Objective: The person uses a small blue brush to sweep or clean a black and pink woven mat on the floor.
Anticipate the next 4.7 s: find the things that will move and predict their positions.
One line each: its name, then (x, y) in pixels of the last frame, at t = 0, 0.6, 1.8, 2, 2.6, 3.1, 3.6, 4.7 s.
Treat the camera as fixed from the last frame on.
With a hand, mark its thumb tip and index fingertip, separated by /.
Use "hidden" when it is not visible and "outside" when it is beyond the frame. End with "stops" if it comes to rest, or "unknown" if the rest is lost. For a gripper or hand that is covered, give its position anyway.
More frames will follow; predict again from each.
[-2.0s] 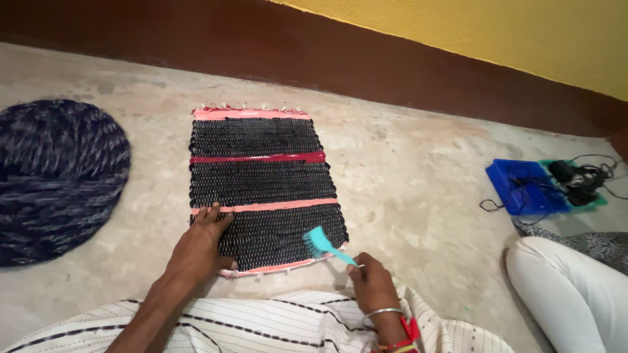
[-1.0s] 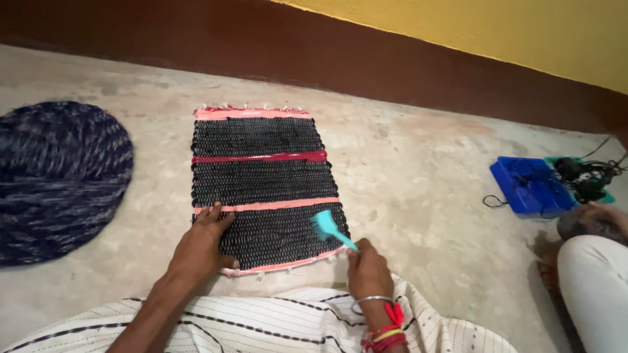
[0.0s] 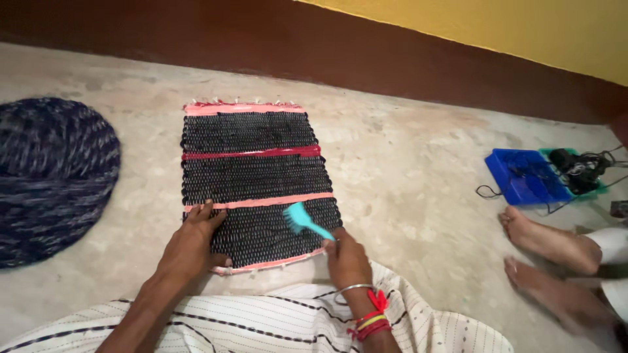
small turquoise brush: (307, 223) (266, 230) (273, 230) (308, 220) (256, 221) (334, 212) (282, 213) (313, 204)
right hand: (327, 241)/(332, 240) (294, 253)/(299, 249) (298, 248)/(300, 246) (329, 239)/(333, 237) (281, 240)/(284, 241) (346, 231)/(351, 233) (302, 232)/(305, 230) (328, 224)/(332, 223)

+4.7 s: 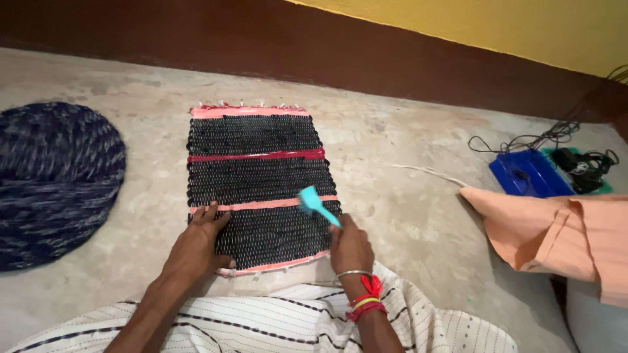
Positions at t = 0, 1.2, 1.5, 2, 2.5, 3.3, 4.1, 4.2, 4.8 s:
small turquoise brush: (318, 206) (348, 208) (306, 199) (327, 203) (260, 204) (331, 193) (340, 196) (330, 190) (323, 188)
right hand: (333, 225)/(337, 225) (358, 227)/(363, 229) (323, 224)/(326, 223) (340, 223)/(345, 224) (285, 220)/(287, 215) (340, 216)/(344, 218) (350, 214)/(352, 215) (338, 214)/(340, 214) (340, 207)/(343, 207)

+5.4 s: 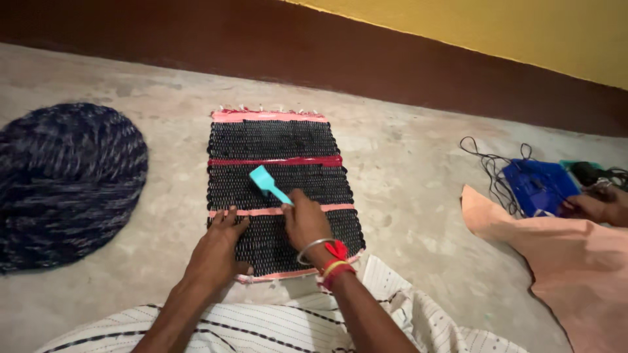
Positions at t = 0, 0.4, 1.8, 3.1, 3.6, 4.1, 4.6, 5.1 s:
small turquoise brush: (270, 185) (343, 179) (297, 249) (209, 251) (288, 248) (181, 253) (275, 257) (231, 240)
left hand: (246, 276)/(247, 216) (246, 275)/(248, 215) (285, 282)/(286, 298) (202, 281)/(210, 291) (282, 282)/(286, 284) (191, 283)/(198, 283) (266, 290)/(270, 299) (232, 274)/(240, 276)
right hand: (292, 204)/(296, 203) (357, 197)/(361, 198) (320, 265)/(321, 229) (320, 265)/(320, 231) (327, 261)/(321, 231) stops

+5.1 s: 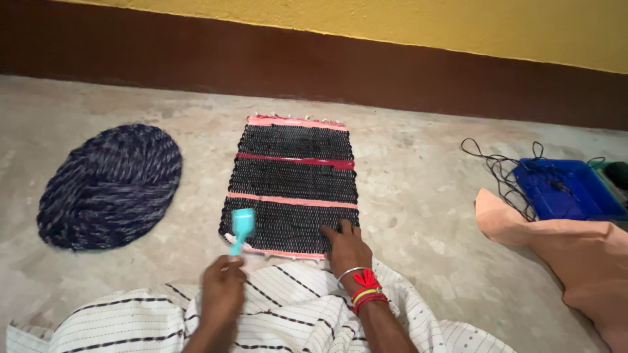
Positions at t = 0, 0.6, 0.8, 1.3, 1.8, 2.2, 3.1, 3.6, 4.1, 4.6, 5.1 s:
small turquoise brush: (241, 230) (211, 233) (231, 218) (242, 231) (264, 208) (247, 232) (286, 231) (222, 220) (256, 221) (271, 217) (232, 216)
left hand: (240, 259)/(248, 263) (210, 256)/(219, 261) (231, 247)/(240, 249) (236, 259)/(242, 263) (256, 237)/(262, 244) (242, 259)/(246, 267) (278, 258)/(283, 263) (215, 246)/(222, 250) (244, 247)/(251, 250) (263, 243)/(269, 252) (221, 242)/(226, 249)
right hand: (328, 256)/(322, 227) (329, 256)/(322, 227) (329, 256)/(322, 228) (330, 256)/(323, 228) (309, 229)/(314, 196) (302, 235)/(308, 204) (303, 234)/(312, 204) (304, 234)/(313, 203) (303, 234)/(312, 204) (303, 234)/(312, 202) (312, 242)/(316, 208)

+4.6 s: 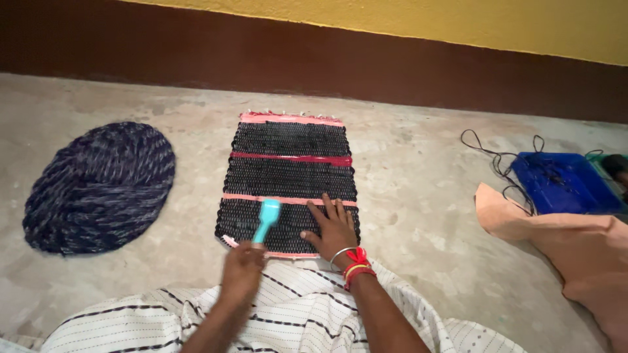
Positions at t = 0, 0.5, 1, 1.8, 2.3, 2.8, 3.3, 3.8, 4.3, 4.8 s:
small turquoise brush: (267, 219) (226, 219) (278, 220) (293, 217) (206, 206) (275, 208) (220, 197) (259, 200) (270, 190) (230, 190)
left hand: (259, 246)/(266, 254) (215, 246)/(221, 253) (270, 245)/(276, 253) (287, 245)/(293, 251) (203, 230)/(209, 234) (264, 235)/(272, 239) (220, 221)/(228, 225) (250, 223)/(258, 227) (263, 215)/(269, 219) (222, 212)/(229, 218)

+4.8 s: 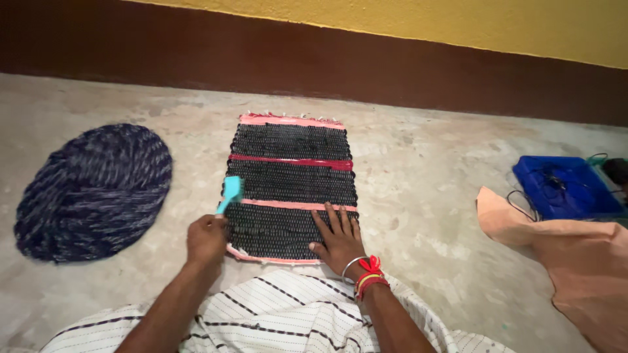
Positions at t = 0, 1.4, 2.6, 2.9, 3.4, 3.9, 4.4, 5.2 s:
small turquoise brush: (230, 194) (292, 196) (247, 184) (231, 180) (269, 185) (247, 176) (251, 177) (275, 175)
left hand: (222, 217)/(229, 223) (282, 219)/(289, 224) (238, 207)/(241, 211) (231, 204)/(237, 211) (259, 205)/(266, 211) (244, 197)/(250, 207) (243, 197)/(249, 204) (263, 196)/(270, 201)

